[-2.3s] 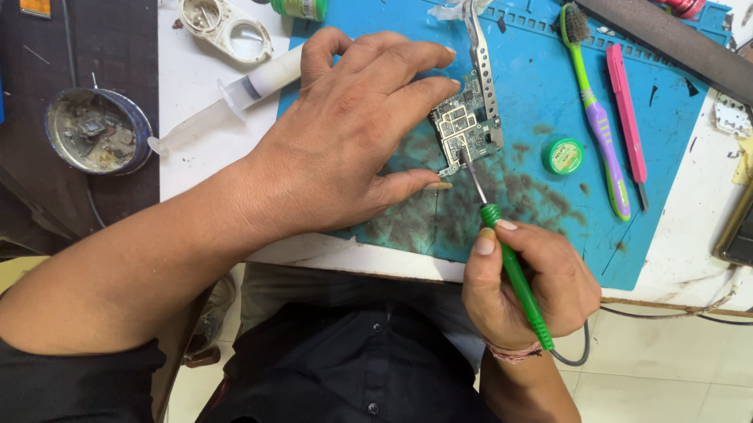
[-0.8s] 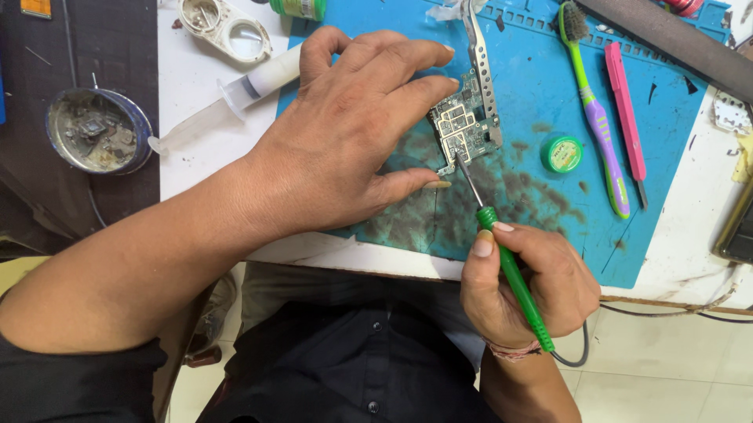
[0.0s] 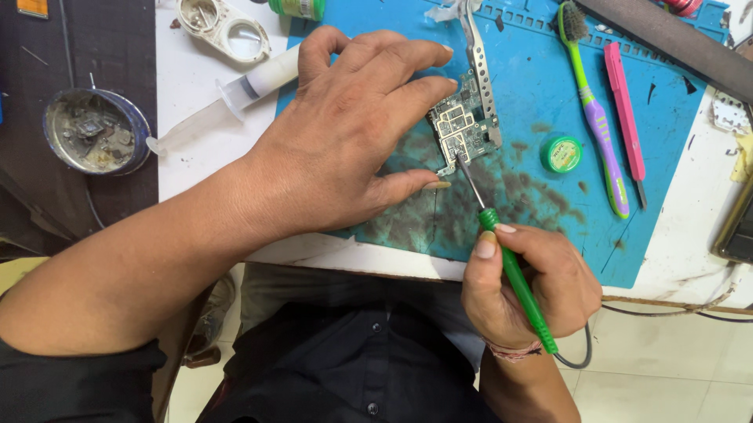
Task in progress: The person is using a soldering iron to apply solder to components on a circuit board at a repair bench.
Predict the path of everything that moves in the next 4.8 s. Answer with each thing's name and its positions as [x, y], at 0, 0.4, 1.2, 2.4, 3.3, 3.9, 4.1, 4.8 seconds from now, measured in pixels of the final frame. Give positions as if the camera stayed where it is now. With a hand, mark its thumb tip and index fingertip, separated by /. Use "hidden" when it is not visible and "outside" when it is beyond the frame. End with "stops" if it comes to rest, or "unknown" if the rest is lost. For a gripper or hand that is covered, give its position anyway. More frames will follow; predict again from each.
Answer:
green soldering iron: [508, 262] [559, 258] [560, 256] [500, 240] [516, 240] [514, 243] stops
green circuit board: [459, 125] [455, 152] [450, 128] [448, 127] [443, 151] [443, 155] [441, 155] [444, 170]
perforated metal tweezers: [482, 73] [461, 92] [454, 80] stops
left hand: [428, 187]/[445, 88] [434, 176]/[464, 101] [437, 176]/[444, 87] [432, 161]/[413, 114] [425, 182]/[408, 132] [429, 187]/[412, 136] [429, 188]/[410, 138] unknown
right hand: [491, 234]/[511, 228] [545, 250]/[575, 238] [548, 252]/[577, 240] [484, 218]/[505, 208] [504, 225]/[524, 211] [496, 224]/[520, 214] [497, 225]/[520, 213] [499, 230]/[525, 216]

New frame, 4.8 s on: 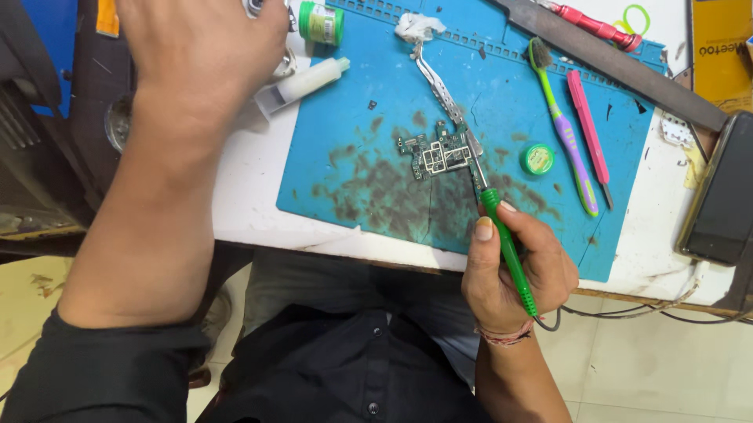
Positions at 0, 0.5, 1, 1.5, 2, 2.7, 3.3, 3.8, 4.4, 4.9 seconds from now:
right hand: [487, 218]/[508, 205] [484, 222]/[505, 210] [481, 226]/[503, 215] [479, 225]/[500, 216] [491, 223]/[508, 222] [486, 216]/[501, 220] [481, 215]/[496, 219] stops

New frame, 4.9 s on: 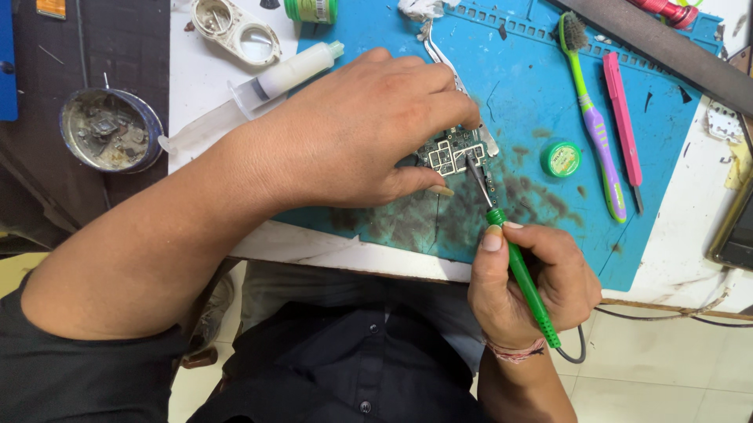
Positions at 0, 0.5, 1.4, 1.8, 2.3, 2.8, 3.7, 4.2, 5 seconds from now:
green soldering iron: [514, 253] [513, 252] [534, 247] [534, 246] [501, 250] [488, 245] stops
green circuit board: [454, 153] [453, 153] [434, 166] [436, 162] [438, 156] stops
left hand: [434, 189]/[471, 126] [434, 190]/[470, 128] [423, 209]/[446, 113] [430, 210]/[407, 121] [429, 199]/[414, 125] [433, 203]/[408, 124] stops
right hand: [498, 225]/[514, 232] [496, 222]/[511, 231] [519, 232]/[541, 231] [521, 231]/[541, 231] [485, 233]/[506, 224] [470, 230]/[491, 221] stops

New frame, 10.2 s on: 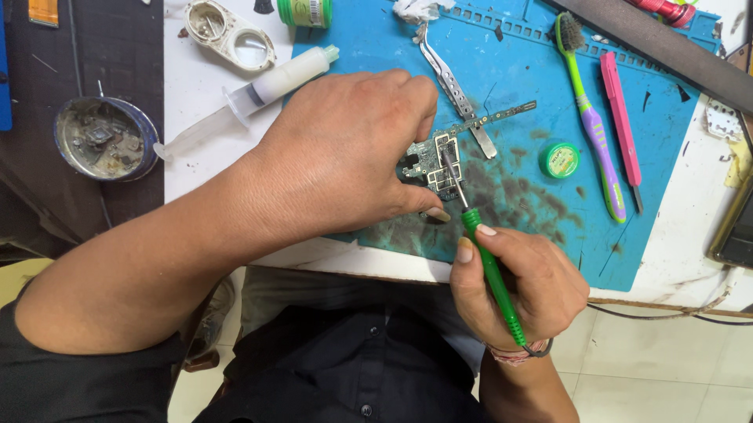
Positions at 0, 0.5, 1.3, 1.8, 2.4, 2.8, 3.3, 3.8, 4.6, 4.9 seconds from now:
green soldering iron: [486, 253] [489, 253] [488, 252] [531, 251] [527, 251] [527, 253] [514, 261] [501, 257] [499, 254] [494, 255]
green circuit board: [439, 163] [437, 163] [439, 163] [451, 165] [452, 167] [443, 162] [443, 151] stops
left hand: [430, 208]/[408, 132] [433, 211]/[406, 134] [430, 209]/[408, 134] [415, 201]/[436, 128] [434, 201]/[420, 144] [431, 195]/[432, 121] [440, 173]/[424, 105] [440, 169]/[422, 99] stops
right hand: [469, 237]/[488, 228] [471, 236]/[488, 228] [472, 238]/[493, 229] [516, 245]/[553, 238] [516, 240]/[539, 235] [514, 241]/[538, 238] [503, 243]/[526, 239] [485, 237]/[507, 235] stops

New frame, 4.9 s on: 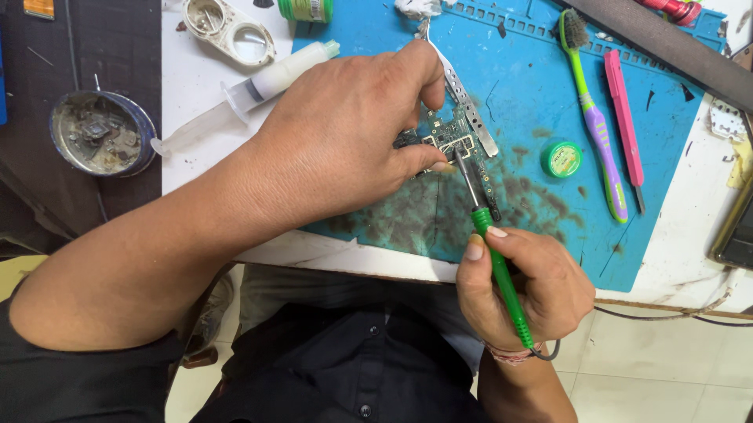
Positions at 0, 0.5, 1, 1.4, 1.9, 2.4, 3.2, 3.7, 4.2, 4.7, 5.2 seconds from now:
green soldering iron: [495, 254] [494, 254] [493, 254] [498, 252] [496, 253] [496, 252] [501, 252] [497, 254] [496, 254] [544, 263] [566, 238]
green circuit board: [447, 143] [447, 144] [446, 144] [445, 145] [446, 143] [446, 143] [447, 144] [446, 147] [445, 146] [464, 125] [490, 192]
left hand: [443, 166]/[425, 94] [442, 165]/[424, 96] [442, 166]/[424, 98] [443, 167]/[424, 97] [441, 167]/[424, 95] [442, 167]/[426, 95] [440, 166]/[425, 97] [442, 167]/[425, 100] [441, 166]/[423, 99] [457, 155]/[455, 105] [480, 217]/[484, 168]
right hand: [482, 235]/[504, 231] [482, 234]/[503, 230] [480, 234]/[501, 229] [482, 234]/[505, 228] [481, 236]/[502, 230] [482, 236]/[502, 231] [484, 234]/[503, 229] [482, 235]/[501, 231] [483, 234]/[503, 230] [526, 261]/[559, 248] [515, 229]/[560, 225]

